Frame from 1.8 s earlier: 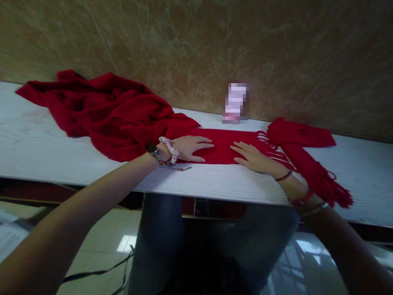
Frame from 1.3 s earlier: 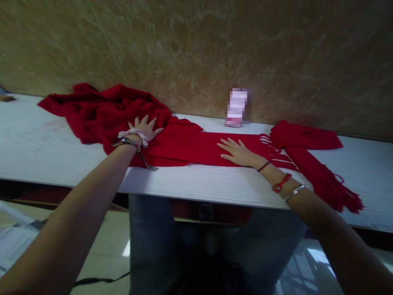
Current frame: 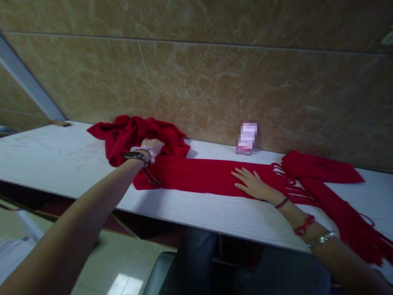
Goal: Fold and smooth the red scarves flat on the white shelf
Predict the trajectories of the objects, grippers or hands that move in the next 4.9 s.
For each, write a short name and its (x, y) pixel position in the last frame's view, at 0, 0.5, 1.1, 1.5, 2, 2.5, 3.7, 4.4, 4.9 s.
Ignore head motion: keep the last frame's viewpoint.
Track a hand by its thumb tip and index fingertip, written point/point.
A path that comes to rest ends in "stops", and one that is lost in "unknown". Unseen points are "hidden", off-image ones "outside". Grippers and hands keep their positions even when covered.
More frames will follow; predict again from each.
long red fringed scarf: (193, 175) (190, 177) (196, 169) (198, 168) (201, 167) (199, 168) (201, 167) (200, 169) (199, 170)
crumpled pile of red scarves: (136, 137) (141, 139) (148, 142) stops
right hand: (234, 185)/(230, 174) (234, 185)/(230, 174) (240, 198)/(232, 185) (240, 194)/(232, 185) (241, 195)/(232, 187) (240, 191)/(233, 187) (251, 183)/(249, 184) (258, 198)/(256, 202) (257, 203)/(258, 207)

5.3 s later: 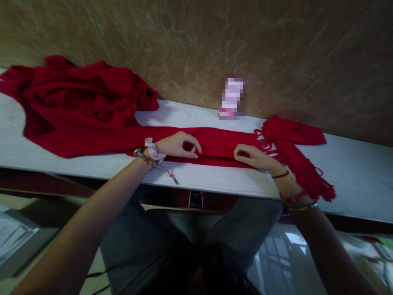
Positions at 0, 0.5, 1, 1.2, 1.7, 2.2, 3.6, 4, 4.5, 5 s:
left hand: (198, 160)/(200, 157) (205, 155)/(209, 149) (204, 153)/(208, 142) (211, 144)/(213, 137) (208, 141)/(209, 133) (210, 148)/(212, 137) (209, 148)/(213, 138) (206, 145)/(210, 137) (205, 144)/(208, 136) (209, 152)/(215, 142)
right hand: (234, 160)/(235, 162) (232, 158)/(228, 156) (226, 158)/(222, 146) (225, 145)/(221, 137) (224, 145)/(220, 137) (223, 154)/(219, 138) (240, 159)/(236, 151) (243, 162)/(241, 154) (248, 154)/(240, 156) (251, 156)/(247, 160)

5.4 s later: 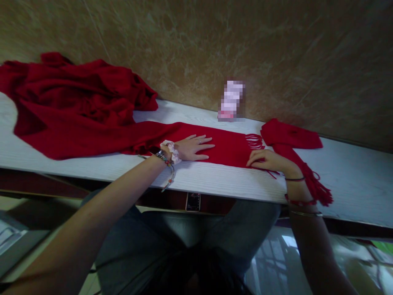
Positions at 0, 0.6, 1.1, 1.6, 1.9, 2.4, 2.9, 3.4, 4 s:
right hand: (250, 166)/(247, 169) (235, 153)/(231, 145) (238, 160)/(234, 146) (222, 150)/(221, 139) (225, 161)/(218, 149) (227, 166)/(223, 161) (224, 165)/(219, 160) (224, 163)/(218, 160) (233, 159)/(230, 158)

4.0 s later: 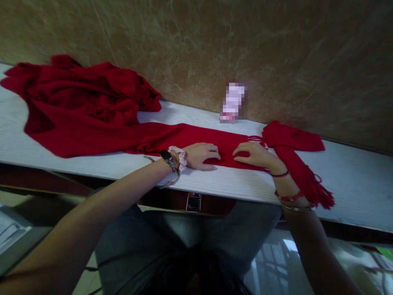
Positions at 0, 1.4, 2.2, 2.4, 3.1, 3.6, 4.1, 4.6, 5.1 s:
left hand: (215, 167)/(219, 160) (216, 167)/(224, 157) (212, 163)/(219, 152) (212, 156)/(216, 143) (209, 150)/(206, 137) (209, 150)/(207, 136) (203, 142)/(199, 132) unknown
right hand: (234, 160)/(232, 159) (241, 165)/(237, 166) (241, 166)/(238, 166) (228, 153)/(224, 144) (217, 147)/(217, 134) (241, 155)/(240, 146) (211, 140)/(210, 132) (232, 137)/(235, 129) (232, 145)/(232, 137)

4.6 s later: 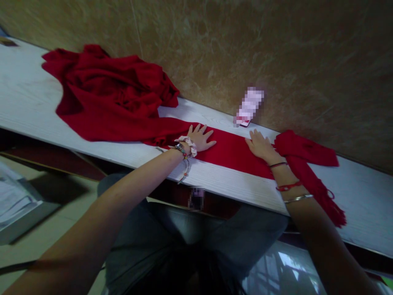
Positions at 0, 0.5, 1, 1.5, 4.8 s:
long red fringed scarf: (183, 130) (183, 131) (182, 131) (186, 140) (184, 140)
right hand: (244, 141)/(247, 134) (244, 149)/(243, 141) (226, 140)/(226, 130) (224, 143)/(222, 134) (214, 161)/(209, 149)

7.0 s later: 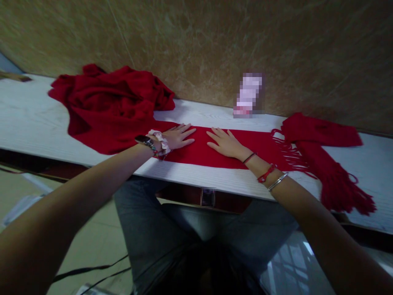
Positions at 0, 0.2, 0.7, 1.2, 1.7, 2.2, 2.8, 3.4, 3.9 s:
long red fringed scarf: (183, 147) (183, 148) (183, 146) (183, 146) (183, 145) (184, 146) (183, 145) (184, 140) (181, 139)
left hand: (191, 140)/(193, 130) (194, 138)/(197, 130) (200, 139)/(201, 130) stops

